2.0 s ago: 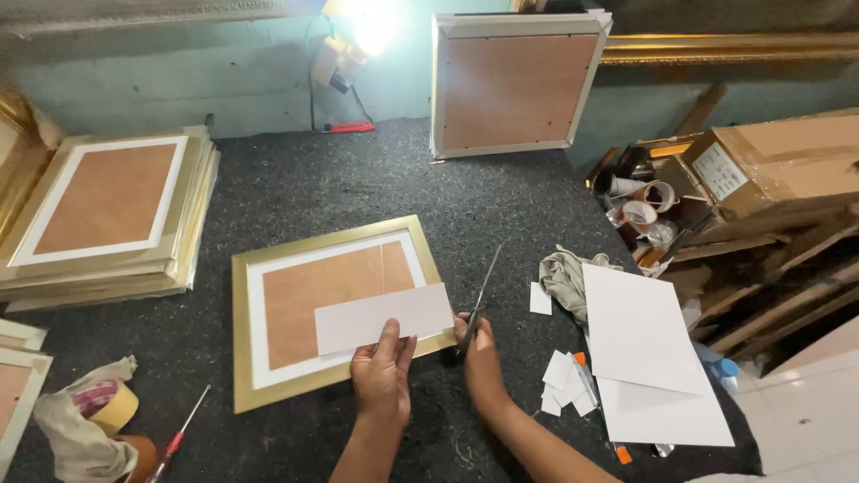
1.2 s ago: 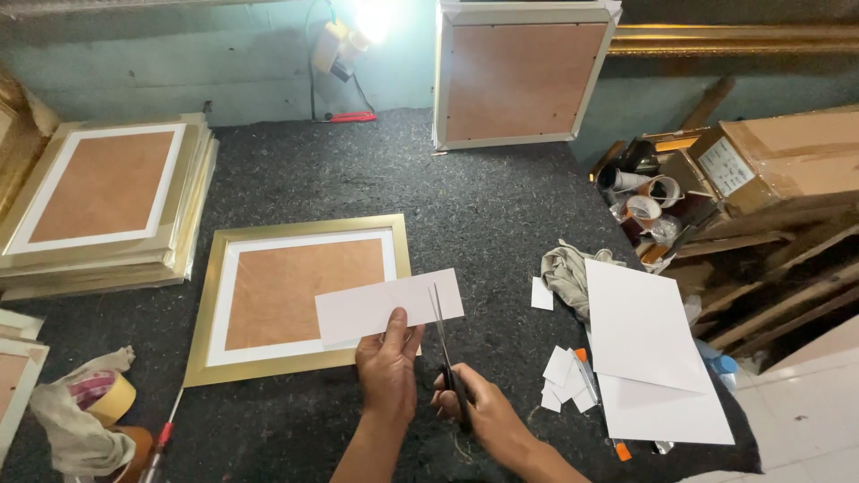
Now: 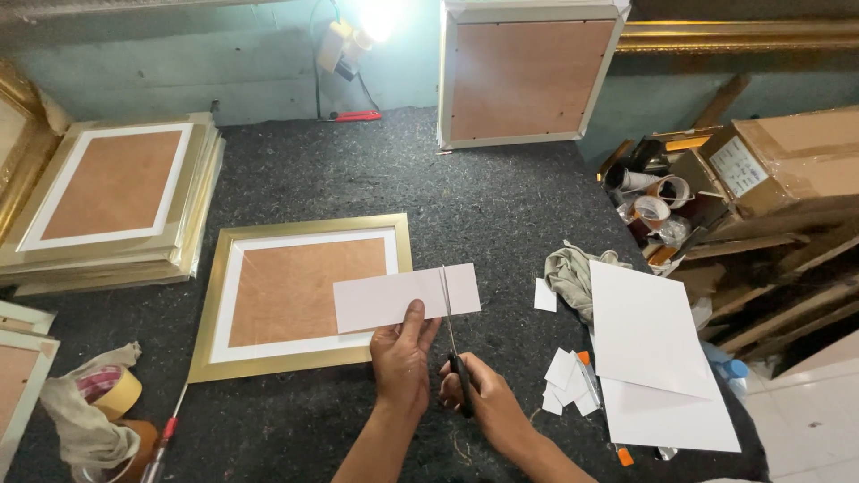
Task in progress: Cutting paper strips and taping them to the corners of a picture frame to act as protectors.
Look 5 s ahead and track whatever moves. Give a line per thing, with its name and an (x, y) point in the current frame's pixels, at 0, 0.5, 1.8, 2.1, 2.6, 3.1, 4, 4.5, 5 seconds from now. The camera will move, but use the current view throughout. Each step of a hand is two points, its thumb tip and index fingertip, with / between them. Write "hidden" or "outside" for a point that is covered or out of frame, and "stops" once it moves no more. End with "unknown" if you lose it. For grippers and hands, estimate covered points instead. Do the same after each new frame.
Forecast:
black-handled scissors: (452, 343) (452, 347) (501, 312) (442, 356) (533, 265) (497, 301) (479, 329) (460, 350) (461, 346)
long white paper strip: (407, 298) (406, 299) (413, 314) (367, 323) (372, 328) (424, 320) (390, 306) (395, 293) (424, 292)
small white paper piece: hidden hidden (449, 385) (444, 387) (485, 301) (492, 297) stops
left hand: (415, 305)/(419, 294) (415, 307)/(418, 298) (437, 322)/(432, 320) (391, 324)/(382, 319) (396, 324)/(387, 323) (439, 325)/(435, 315) (396, 308)/(400, 308) (404, 295)/(406, 287) (433, 300)/(440, 292)
right hand: (447, 367)/(443, 380) (445, 371)/(443, 388) (468, 334)/(476, 330) (451, 401)/(459, 365) (498, 288)/(517, 282) (468, 326)/(477, 324) (456, 358)/(456, 361) (443, 383)/(454, 389) (447, 375)/(459, 387)

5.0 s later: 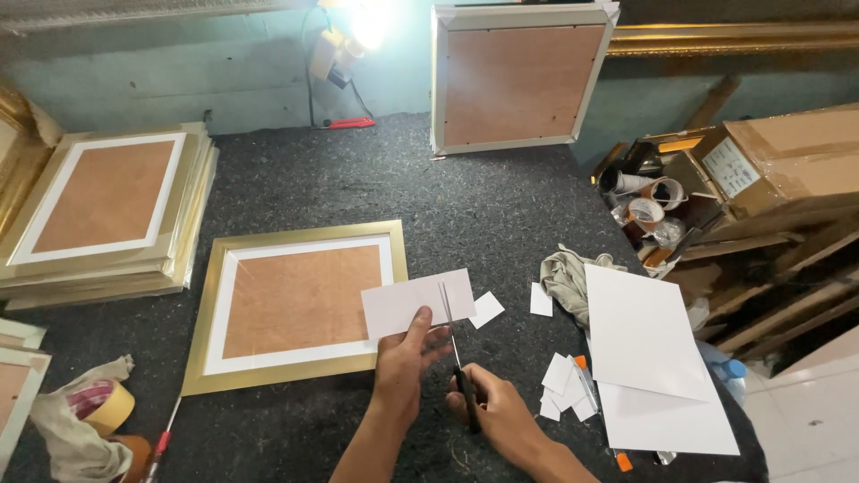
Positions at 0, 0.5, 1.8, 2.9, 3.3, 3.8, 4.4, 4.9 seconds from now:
black-handled scissors: (456, 357) (457, 352) (460, 355) (513, 321) (500, 331) (457, 357) stops
long white paper strip: (417, 303) (421, 301) (425, 307) (442, 326) (420, 295) (434, 297) stops
left hand: (427, 312)/(434, 302) (429, 310)/(431, 298) (438, 317)/(442, 315) (462, 340)/(463, 334) (414, 311)/(417, 310) (428, 316)/(432, 316) stops
right hand: (442, 387)/(454, 399) (442, 387)/(457, 398) (451, 385)/(468, 408) (478, 350)/(484, 345) (473, 358)/(469, 364) (437, 392)/(449, 397) (441, 381)/(452, 394) (441, 381)/(456, 400)

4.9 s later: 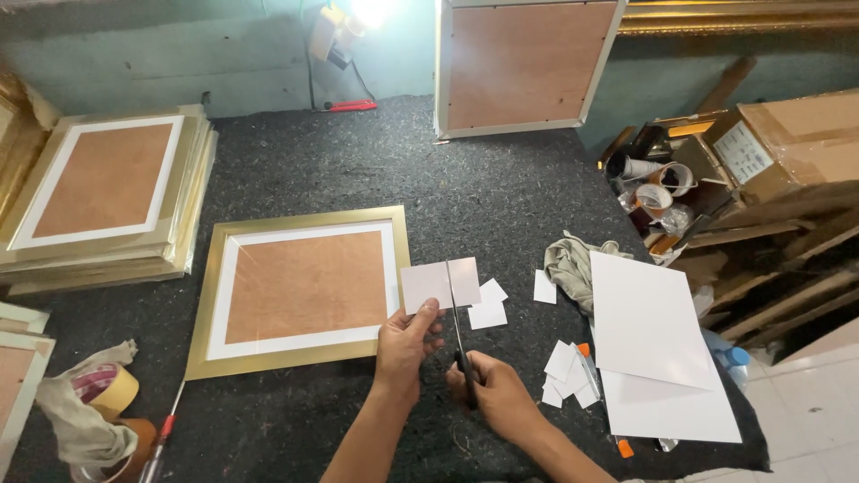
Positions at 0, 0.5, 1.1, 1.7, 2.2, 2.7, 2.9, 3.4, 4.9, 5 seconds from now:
black-handled scissors: (459, 338) (459, 343) (460, 353) (450, 359) (454, 352) (461, 347) (462, 342) stops
long white paper strip: (439, 286) (426, 290) (411, 293) (408, 281) (439, 278) (459, 281) stops
left hand: (433, 302)/(437, 303) (433, 303)/(437, 304) (409, 301)/(401, 289) (401, 295)/(390, 289) (420, 295)/(421, 302) (442, 301)/(447, 310) stops
right hand: (444, 368)/(459, 386) (447, 369)/(458, 390) (448, 378)/(460, 392) (440, 391)/(451, 397) (449, 384)/(454, 390) (447, 378)/(461, 384) (448, 365)/(461, 382) stops

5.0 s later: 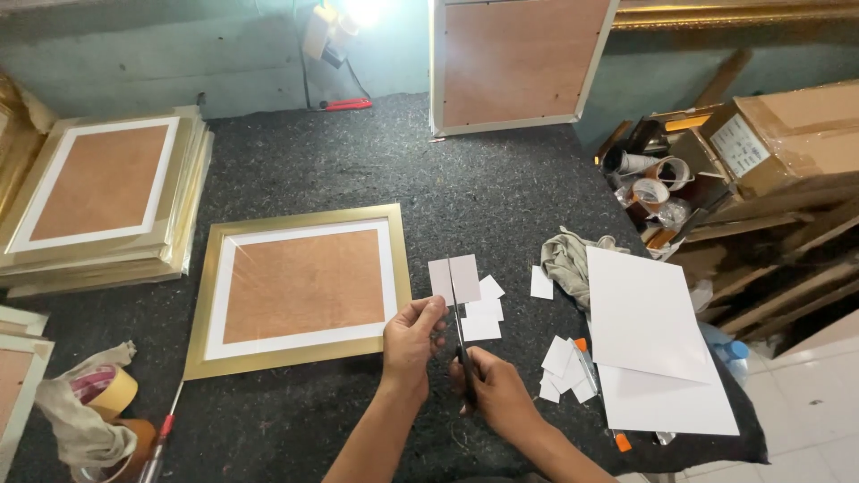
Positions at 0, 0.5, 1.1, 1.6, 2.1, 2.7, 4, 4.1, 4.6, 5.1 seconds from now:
black-handled scissors: (460, 335) (468, 339) (473, 336) (533, 301) (544, 317) (536, 310) (535, 333) stops
gold picture frame with white mat: (302, 286) (302, 286) (302, 286) (302, 286) (302, 286) (302, 286) (302, 285) (300, 283) (253, 282) (251, 309)
long white paper strip: (452, 279) (394, 278) hidden hidden hidden hidden hidden hidden hidden hidden
left hand: (440, 300)/(443, 304) (394, 292)/(385, 296) (462, 315)/(474, 311) (454, 324)/(458, 348) (441, 335)/(469, 339) (466, 377)/(465, 353) (285, 357)/(282, 319) (285, 366)/(280, 325) (268, 322)/(252, 273) (370, 250)/(356, 241)
right hand: (450, 364)/(461, 385) (457, 352)/(459, 376) (459, 346)/(449, 367) (509, 325)/(536, 341) (547, 355)/(538, 349) (513, 342)/(507, 340) (382, 255)/(409, 246) (386, 247)/(390, 258) (373, 235)/(383, 244) (433, 271)/(433, 269)

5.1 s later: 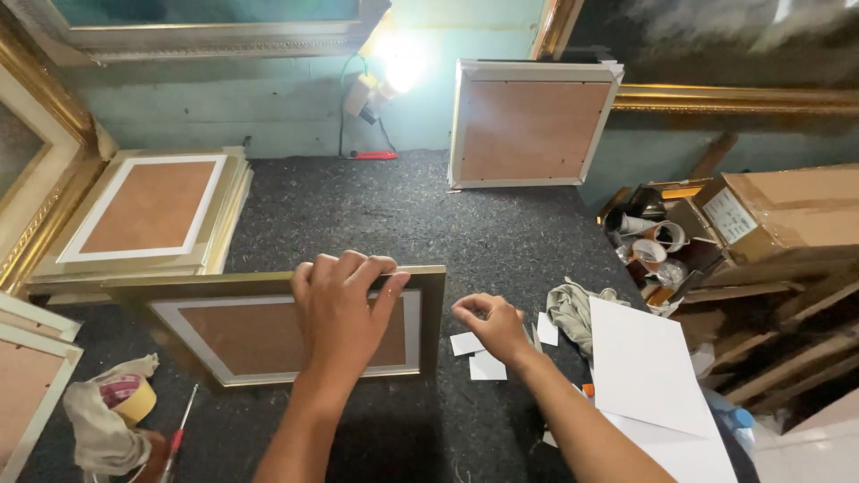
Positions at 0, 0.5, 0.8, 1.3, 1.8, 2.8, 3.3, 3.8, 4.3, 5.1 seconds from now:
gold picture frame with white mat: (289, 329) (330, 320) (329, 313) (320, 319) (318, 318) (298, 322) (303, 318) (307, 310) (302, 318) (299, 403)
small white paper piece: (466, 343) (507, 302) (519, 275) (467, 283) (468, 281) (448, 264) (456, 257) (450, 250) (455, 259) (483, 404)
orange and metal stapler: (589, 393) (589, 393) (589, 393) (589, 393) (589, 393) (589, 393) (589, 393) (589, 393) (579, 338) (517, 341)
left hand: (408, 280)/(396, 271) (452, 282)/(442, 272) (465, 310)/(463, 266) (469, 296)/(460, 271) (474, 286)/(456, 277) (457, 267)/(439, 261) (459, 263)/(463, 256) (453, 253)/(454, 245) (457, 265)/(454, 256) (473, 398)/(480, 390)
right hand: (454, 308)/(452, 307) (514, 312)/(516, 301) (519, 284)/(537, 262) (479, 294)/(488, 279) (482, 294)/(493, 283) (461, 294)/(474, 264) (470, 305)/(477, 286) (583, 394)/(594, 380) (586, 311)/(574, 307) (506, 348)/(509, 351)

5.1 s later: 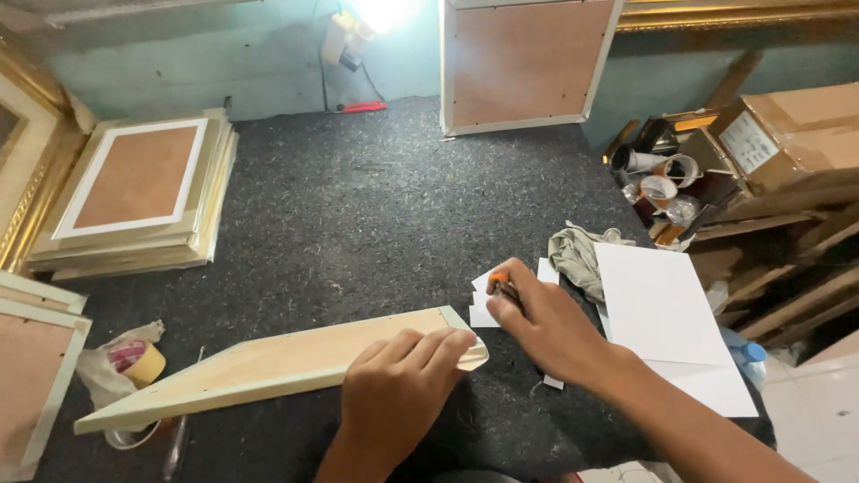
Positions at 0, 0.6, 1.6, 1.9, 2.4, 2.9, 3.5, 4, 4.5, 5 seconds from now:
gold picture frame with white mat: (289, 362) (296, 382) (294, 382) (286, 379) (293, 268) (314, 221) (314, 214) (315, 209) (321, 210) (323, 213)
small white paper piece: (474, 354) (477, 385) (473, 382) (466, 370) (445, 274) (451, 199) (454, 195) (453, 187) (450, 179) (457, 186)
orange and metal stapler: (507, 290) (482, 354) (483, 360) (474, 341) (471, 277) (498, 177) (481, 161) (480, 144) (482, 144) (471, 165)
left hand: (459, 348)/(466, 340) (462, 376)/(469, 369) (473, 384)/(460, 372) (462, 373)/(453, 369) (448, 280)/(439, 265) (446, 201)/(435, 195) (447, 192)/(438, 186) (451, 183)/(443, 175) (446, 185)/(443, 174) (445, 189)/(441, 176)
right hand: (495, 297)/(499, 300) (498, 389)/(467, 344) (480, 380)/(467, 352) (453, 352)/(442, 334) (443, 286)/(448, 278) (482, 194)/(464, 187) (462, 181)/(459, 188) (462, 176)/(473, 191) (460, 166)/(470, 188) (453, 188)/(452, 170)

